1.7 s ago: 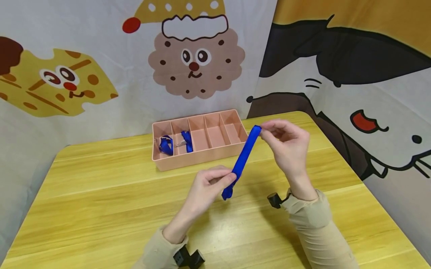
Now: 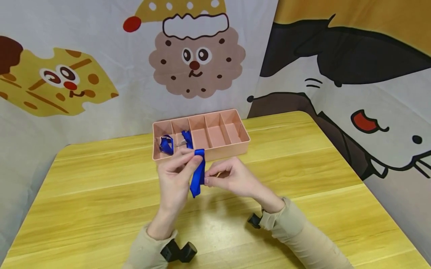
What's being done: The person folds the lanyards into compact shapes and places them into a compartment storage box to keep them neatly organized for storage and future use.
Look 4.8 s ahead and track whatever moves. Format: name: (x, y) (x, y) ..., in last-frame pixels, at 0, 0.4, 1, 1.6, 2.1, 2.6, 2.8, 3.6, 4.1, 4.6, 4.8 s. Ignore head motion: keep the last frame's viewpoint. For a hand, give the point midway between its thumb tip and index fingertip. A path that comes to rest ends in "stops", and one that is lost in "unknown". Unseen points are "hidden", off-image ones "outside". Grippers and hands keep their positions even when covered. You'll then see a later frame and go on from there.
blue lanyard: (198, 172) (201, 170) (205, 174) (218, 158) (220, 159) (220, 158) (220, 157) (219, 160) (215, 164) stops
left hand: (200, 154) (202, 154) (208, 156) (222, 162) (225, 164) (222, 163) (221, 163) (219, 162) (216, 162) (214, 160) (213, 160)
right hand: (205, 181) (209, 167) (209, 171) (221, 157) (221, 157) (223, 152) (222, 152) (221, 153) stops

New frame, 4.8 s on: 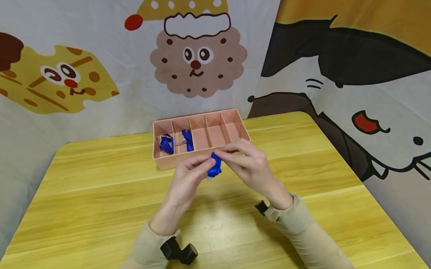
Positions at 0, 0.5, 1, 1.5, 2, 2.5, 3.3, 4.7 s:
blue lanyard: (215, 165) (210, 157) (211, 158) (211, 158) (210, 157) (207, 156) (205, 155) (196, 125)
left hand: (213, 160) (208, 154) (207, 152) (208, 153) (208, 154) (206, 153) (205, 151) (200, 121)
right hand: (220, 155) (214, 154) (216, 152) (214, 153) (213, 154) (220, 146) (248, 133) (249, 134)

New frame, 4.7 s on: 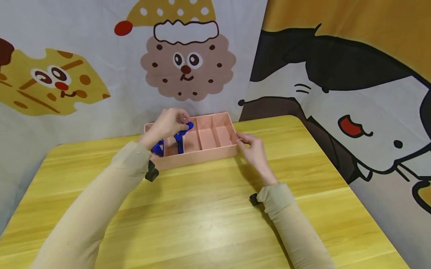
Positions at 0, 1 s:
blue lanyard: (187, 128) (192, 138)
left hand: (190, 123) (194, 135)

